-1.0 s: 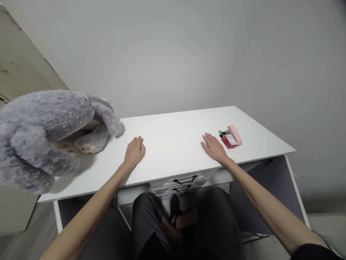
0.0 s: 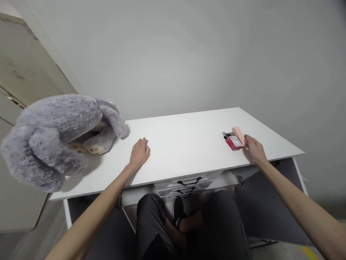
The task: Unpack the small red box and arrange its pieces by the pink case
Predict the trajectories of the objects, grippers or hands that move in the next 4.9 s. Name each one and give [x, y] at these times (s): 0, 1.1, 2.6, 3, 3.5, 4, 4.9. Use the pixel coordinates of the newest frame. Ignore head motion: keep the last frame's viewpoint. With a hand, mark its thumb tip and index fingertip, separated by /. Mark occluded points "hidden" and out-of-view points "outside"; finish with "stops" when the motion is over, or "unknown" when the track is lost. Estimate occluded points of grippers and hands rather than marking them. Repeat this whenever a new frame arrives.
pink stapler: [239, 135] [209, 135] [175, 147] stops
black binder clips: [227, 135] [201, 137] [168, 146] stops
small red and white box: [236, 142] [207, 144] [169, 153] [160, 152] [130, 148] [128, 151] [129, 153]
small red and white box: [234, 144] [206, 146] [170, 159] [161, 157] [132, 151] [134, 147] [136, 148]
small red and white box: [232, 147] [205, 149] [170, 162] [162, 159] [133, 154] [136, 151] [145, 144]
left hand: [147, 147]/[148, 141] [147, 147]/[148, 141] [170, 164]/[163, 146] [161, 161]/[152, 146] [135, 155]/[125, 148] [134, 155]/[126, 147] [151, 157]/[149, 146]
right hand: [246, 137]/[241, 138] [211, 138]/[208, 136] [187, 148]/[185, 143] stops

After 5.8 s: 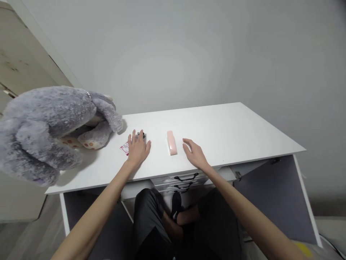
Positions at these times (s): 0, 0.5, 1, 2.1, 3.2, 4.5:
pink stapler: [172, 142] [171, 141] [166, 146] [172, 145] [171, 145] [153, 137]
left hand: [150, 142]/[145, 131] [160, 150]/[162, 141] [162, 149]/[162, 147] [174, 154]/[171, 151] [167, 152]/[169, 152] [134, 153]/[131, 161]
right hand: [184, 145]/[182, 140] [168, 146]/[172, 138] [167, 151]/[166, 143] [172, 144]/[170, 141] [170, 146]/[167, 145] [153, 139]/[154, 130]

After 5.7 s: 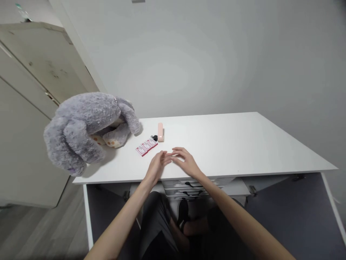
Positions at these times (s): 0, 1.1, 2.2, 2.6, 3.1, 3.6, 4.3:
small red and white box: [142, 150] [176, 152] [175, 152] [179, 154] [177, 152] [178, 152] [179, 157]
left hand: [163, 151]/[165, 152] [180, 160]/[171, 146] [173, 149]/[170, 148] [179, 156]/[173, 154] [178, 155]/[170, 151] [178, 155]/[171, 150] [187, 167]/[181, 146]
right hand: [172, 158]/[171, 156] [185, 158]/[182, 157] [188, 155]/[185, 154] [186, 157]/[184, 154] [188, 153]/[186, 149] [188, 151]/[186, 149] [181, 163]/[182, 156]

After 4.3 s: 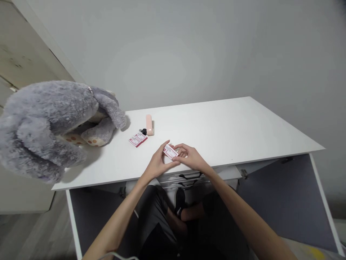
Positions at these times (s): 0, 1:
small red and white box: [170, 152] [128, 147]
left hand: [179, 163]/[170, 141] [134, 153]/[121, 142]
right hand: [172, 159]/[173, 151] [175, 152]/[174, 151]

